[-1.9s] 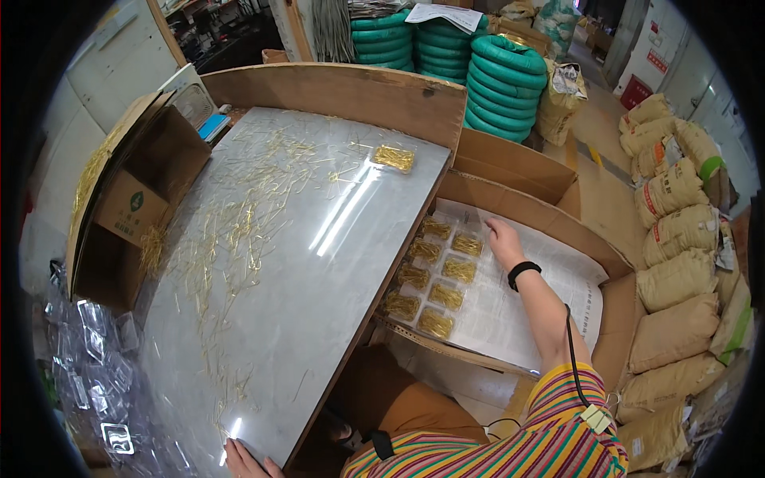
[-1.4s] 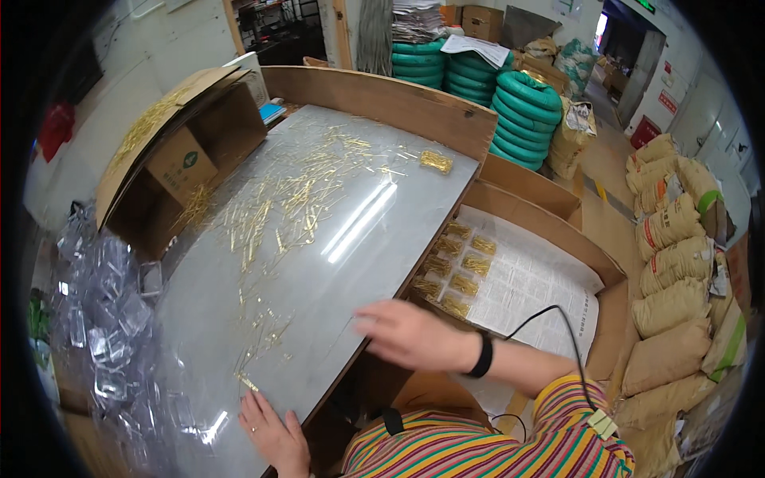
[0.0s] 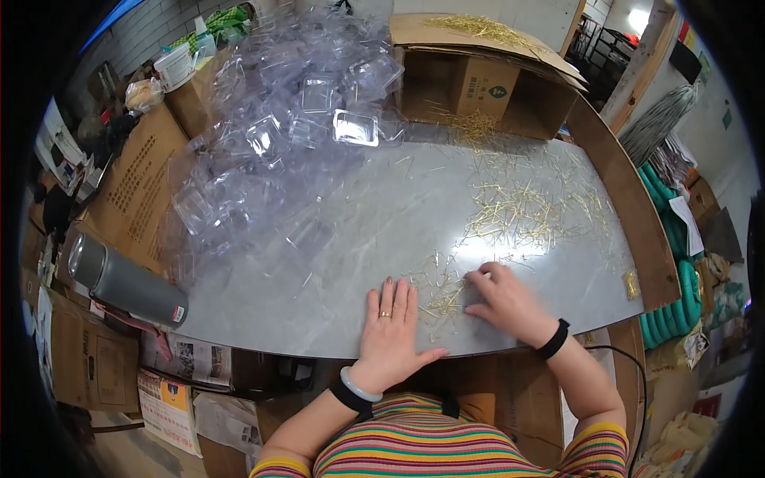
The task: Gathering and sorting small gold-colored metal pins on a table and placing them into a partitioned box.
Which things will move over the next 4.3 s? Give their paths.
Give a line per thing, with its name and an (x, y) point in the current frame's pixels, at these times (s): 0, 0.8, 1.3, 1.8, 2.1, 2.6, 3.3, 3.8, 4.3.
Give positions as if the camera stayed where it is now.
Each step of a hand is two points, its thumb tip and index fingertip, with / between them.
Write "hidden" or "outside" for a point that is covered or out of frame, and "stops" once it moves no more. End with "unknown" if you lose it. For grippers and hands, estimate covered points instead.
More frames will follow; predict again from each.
small pile of gold metal pins: (440, 299) (444, 295) (429, 299) (416, 304) (425, 304) (425, 311) (414, 312) (375, 317) (362, 309)
left hand: (442, 347)/(409, 287) (470, 342)/(429, 287) (423, 336)/(421, 296) (416, 332)/(382, 277) (420, 333)/(401, 283) (417, 334)/(410, 293) (404, 334)/(400, 288) (384, 325)/(374, 278) (362, 315)/(361, 278)
right hand: (471, 302)/(468, 276) (466, 264)/(472, 250) (434, 275)/(422, 262) (427, 290)/(415, 268) (431, 280)/(422, 267) (447, 271)/(445, 259) (433, 329)/(437, 299) (390, 319)/(397, 296) (376, 313)/(385, 295)

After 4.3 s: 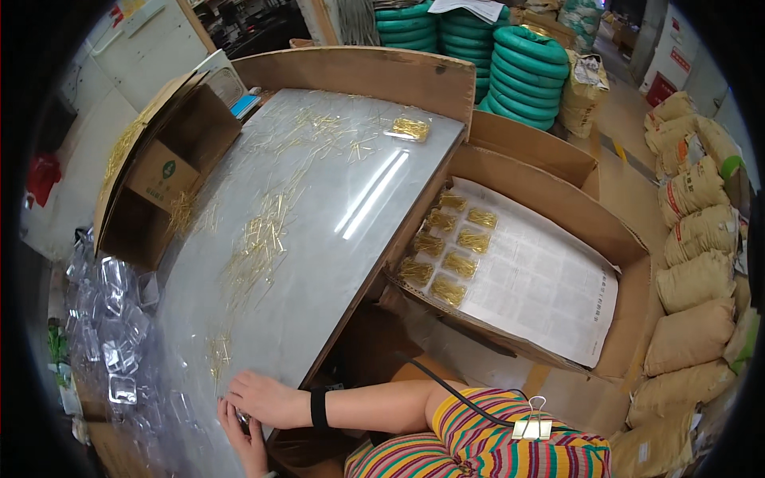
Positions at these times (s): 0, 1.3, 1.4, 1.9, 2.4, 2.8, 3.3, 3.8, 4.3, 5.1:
small pile of gold metal pins: (244, 418) (264, 393) stops
left hand: (254, 418)/(228, 400) (280, 407)/(244, 391) (279, 404)/(246, 389) (274, 402)/(245, 389) (273, 403)/(243, 387) (289, 408)/(230, 391) (278, 402)/(236, 386) (274, 404)/(243, 386) (279, 403)/(229, 390) (277, 403)/(242, 389)
right hand: (249, 414)/(238, 400) (266, 379)/(242, 378) (251, 352)/(233, 358) (248, 357)/(229, 357) (244, 335)/(236, 326) (286, 382)/(256, 359) (248, 338)/(234, 327) (251, 362)/(237, 356) (273, 396)/(245, 376) (237, 343)/(232, 332)

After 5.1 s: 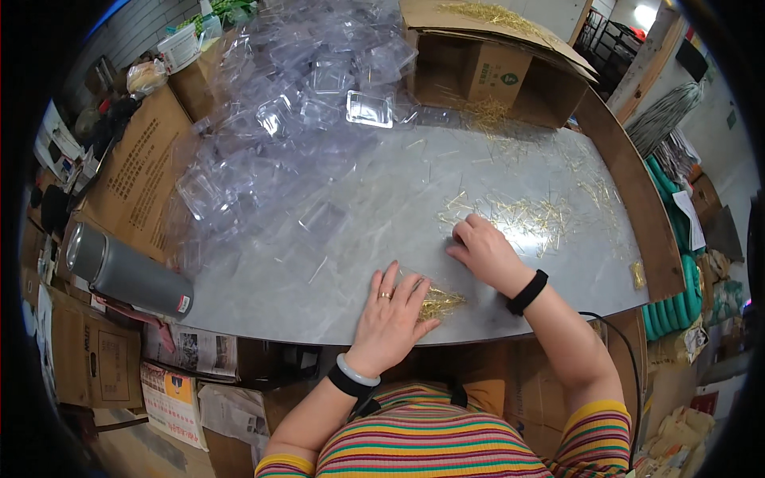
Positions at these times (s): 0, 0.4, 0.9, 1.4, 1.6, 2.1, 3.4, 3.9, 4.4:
small pile of gold metal pins: (439, 302) (439, 305) (409, 310) (379, 302) (394, 299) (425, 304) (436, 308) (413, 305) (418, 309)
left hand: (434, 321)/(423, 281) (435, 326)/(422, 275) (416, 334)/(403, 273) (370, 320)/(375, 280) (381, 314)/(391, 279) (391, 331)/(385, 279) (428, 328)/(432, 281) (396, 332)/(386, 278) (405, 329)/(407, 278)
right hand: (454, 247)/(460, 236) (477, 320)/(482, 289) (412, 332)/(428, 276) (387, 327)/(399, 289) (404, 326)/(416, 288) (441, 332)/(454, 285) (453, 318)/(448, 280) (434, 327)/(438, 293) (440, 319)/(438, 295)

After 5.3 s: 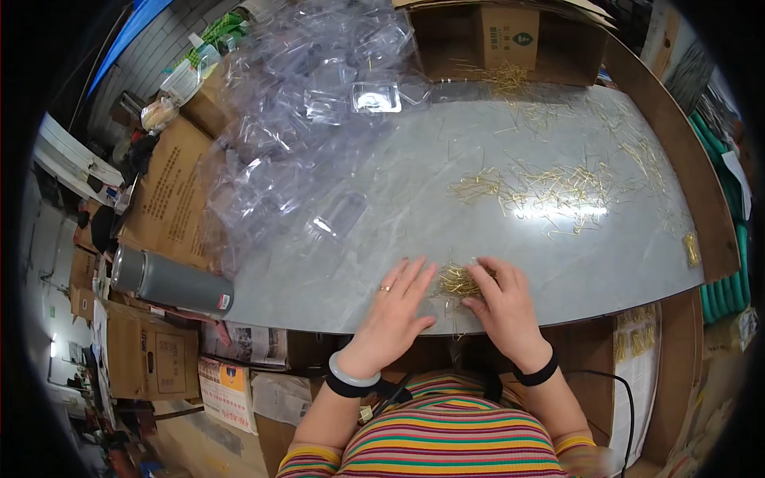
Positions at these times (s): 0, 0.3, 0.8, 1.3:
small pile of gold metal pins: (458, 282) (466, 285) (466, 288) (449, 297)
left hand: (430, 318)/(432, 264) (462, 312)/(461, 258) (455, 317)/(450, 260) (450, 316)/(448, 263)
right hand: (469, 304)/(473, 267) (461, 329)/(475, 273) (465, 326)/(485, 269) (470, 310)/(462, 275)

